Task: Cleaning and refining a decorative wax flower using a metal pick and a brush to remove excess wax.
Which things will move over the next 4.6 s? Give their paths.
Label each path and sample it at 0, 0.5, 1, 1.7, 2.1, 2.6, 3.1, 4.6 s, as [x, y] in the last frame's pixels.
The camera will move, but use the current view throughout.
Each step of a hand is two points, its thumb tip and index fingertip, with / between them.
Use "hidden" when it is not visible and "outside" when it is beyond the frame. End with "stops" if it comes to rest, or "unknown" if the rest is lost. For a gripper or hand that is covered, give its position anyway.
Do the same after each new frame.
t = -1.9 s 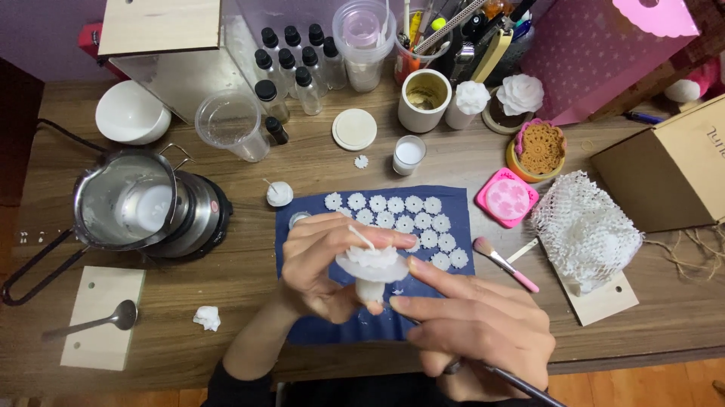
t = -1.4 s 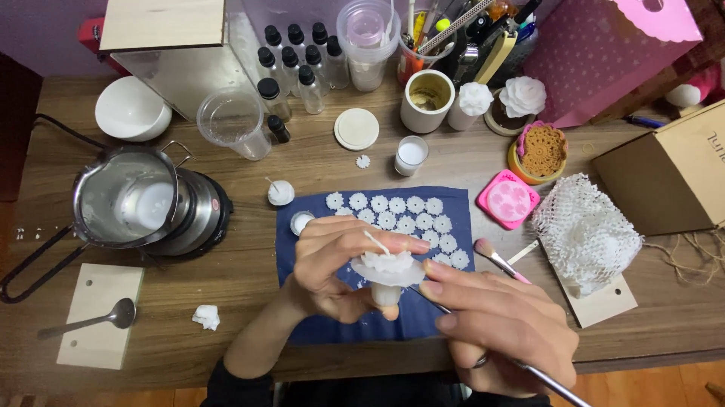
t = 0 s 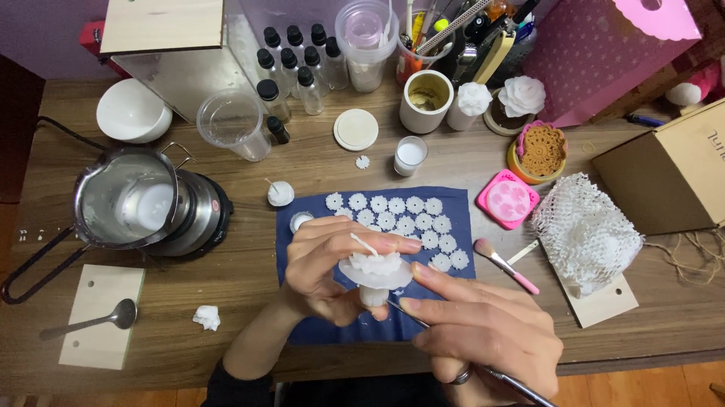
white wax flower candle: [375, 275] [373, 281] [373, 275] [370, 275] [372, 269] [368, 269] [367, 270] [388, 269]
long metal pick: [476, 363] [479, 371] [473, 363] [487, 370] [479, 361] [466, 365] [464, 366] [522, 344]
left hand: [386, 314]/[385, 250] [385, 314]/[386, 253] [384, 316]/[386, 252] [384, 313]/[378, 247] [388, 307]/[381, 243] [383, 307]/[375, 243] [382, 308]/[376, 244] [404, 316]/[383, 250]
right hand: [433, 344]/[420, 340] [438, 344]/[414, 350] [435, 321]/[417, 347] [445, 357]/[417, 350] [431, 337]/[412, 325] [430, 350]/[404, 340] [430, 347]/[405, 344] [453, 324]/[434, 303]

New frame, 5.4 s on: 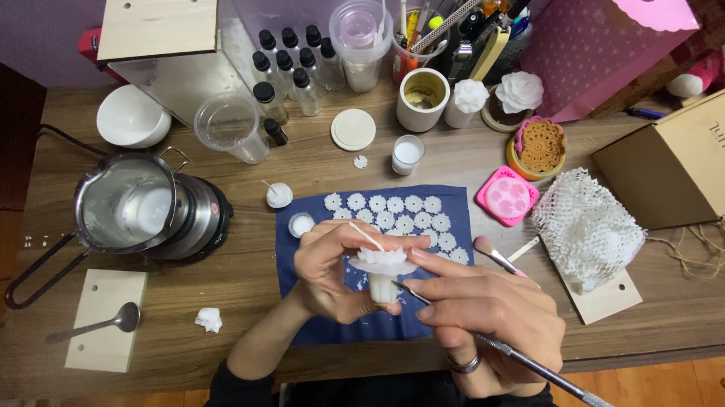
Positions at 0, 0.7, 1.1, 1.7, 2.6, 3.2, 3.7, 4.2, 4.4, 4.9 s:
white wax flower candle: [382, 269] [376, 267] [372, 266] [376, 264] [380, 256] [381, 256] [379, 254] [378, 251] [379, 251] [371, 239]
long metal pick: [505, 349] [497, 359] [501, 363] [513, 341] [478, 346] [483, 342] [491, 349] [495, 351] stops
left hand: [403, 311]/[392, 249] [398, 308]/[387, 248] [393, 304]/[383, 245] [382, 311]/[380, 247] [396, 297]/[383, 239] [400, 293]/[388, 242] [396, 289]/[390, 236] [388, 284]/[388, 231] [386, 286]/[389, 230] [380, 281]/[385, 226]
right hand: [451, 330]/[423, 321] [443, 341]/[416, 334] [443, 342]/[413, 341] [452, 324]/[441, 310] [421, 322]/[414, 298] [431, 318]/[418, 299] [435, 328]/[416, 315] [434, 330]/[414, 319] [434, 330]/[412, 322] [440, 344]/[419, 322]

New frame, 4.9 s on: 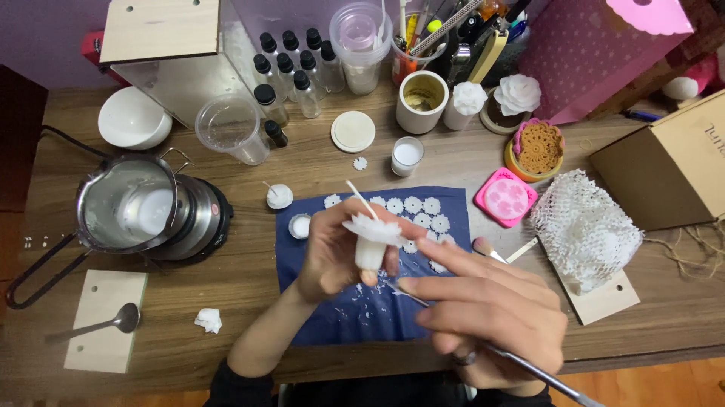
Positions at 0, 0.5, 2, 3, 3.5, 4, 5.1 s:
white wax flower candle: [373, 237] [378, 251] [383, 254] [375, 253] [383, 253] [375, 256] [372, 261]
long metal pick: [498, 349] [522, 327] [521, 327] [535, 341] [501, 334] [499, 338] [498, 343]
left hand: [382, 279]/[386, 225] [392, 298]/[388, 232] [394, 298]/[400, 241] [382, 294]/[391, 241] [387, 301]/[393, 243] [381, 300]/[391, 242] [377, 305]/[382, 248]
right hand: [441, 339]/[420, 318] [438, 297]/[436, 289] [447, 304]/[431, 290] [436, 315]/[421, 310] [438, 313]/[427, 300] [435, 320]/[418, 311] [431, 324]/[418, 316]

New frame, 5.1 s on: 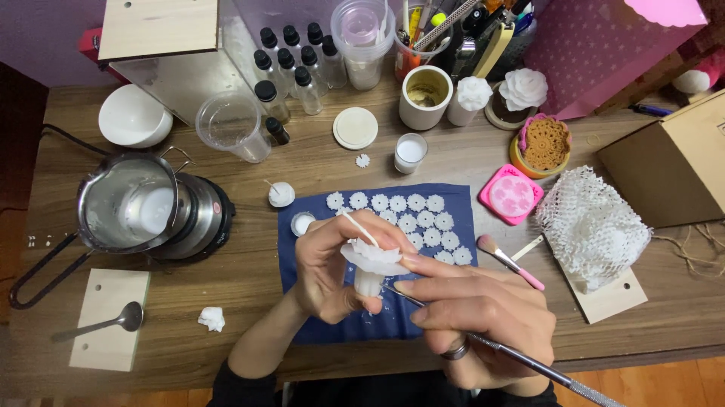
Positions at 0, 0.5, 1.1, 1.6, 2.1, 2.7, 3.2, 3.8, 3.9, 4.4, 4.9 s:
long metal pick: [503, 349] [516, 356] [505, 346] [504, 348] [512, 351] [515, 353] [534, 357] [497, 352] [498, 353] [500, 354] [494, 358]
left hand: [378, 310]/[383, 250] [369, 318]/[378, 255] [404, 310]/[399, 246] [407, 306]/[397, 247] [406, 304]/[397, 249] [401, 304]/[396, 247] [398, 325]/[392, 255] [402, 314]/[391, 249] stops
right hand: [434, 330]/[421, 321] [438, 351]/[419, 335] [438, 323]/[427, 308] [442, 323]/[421, 318] [448, 330]/[424, 322] [443, 334]/[422, 325] [464, 344]/[438, 324] [441, 335]/[418, 322] [440, 333]/[417, 324] [446, 328]/[419, 327] [440, 344]/[418, 333]

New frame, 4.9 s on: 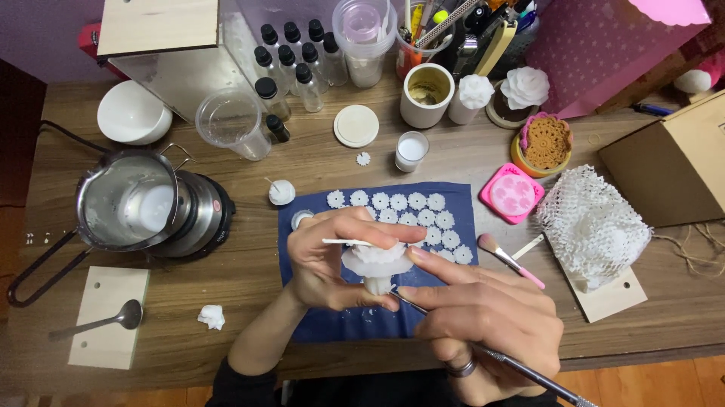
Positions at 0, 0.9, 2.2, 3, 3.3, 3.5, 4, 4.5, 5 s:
white wax flower candle: [376, 262] [379, 270] [370, 265] [362, 248] [385, 254] [387, 252] [387, 252] [388, 249] [388, 257]
long metal pick: [498, 356] [493, 351] [497, 363] [534, 358] [537, 321] [527, 323] [510, 331] [534, 341] [536, 324]
left hand: [400, 308]/[394, 245] [406, 311]/[394, 247] [398, 314]/[385, 244] [385, 300]/[367, 228] [405, 308]/[386, 237] [413, 294]/[392, 233] [418, 277]/[394, 233] [407, 269]/[396, 231] [413, 296]/[394, 238]
right hand: [444, 342]/[421, 331] [433, 333]/[418, 314] [441, 347]/[416, 339] [496, 328]/[473, 341] [469, 302]/[451, 295] [472, 306]/[437, 288] [445, 309]/[429, 297] [448, 315]/[427, 311] [459, 301]/[445, 291]

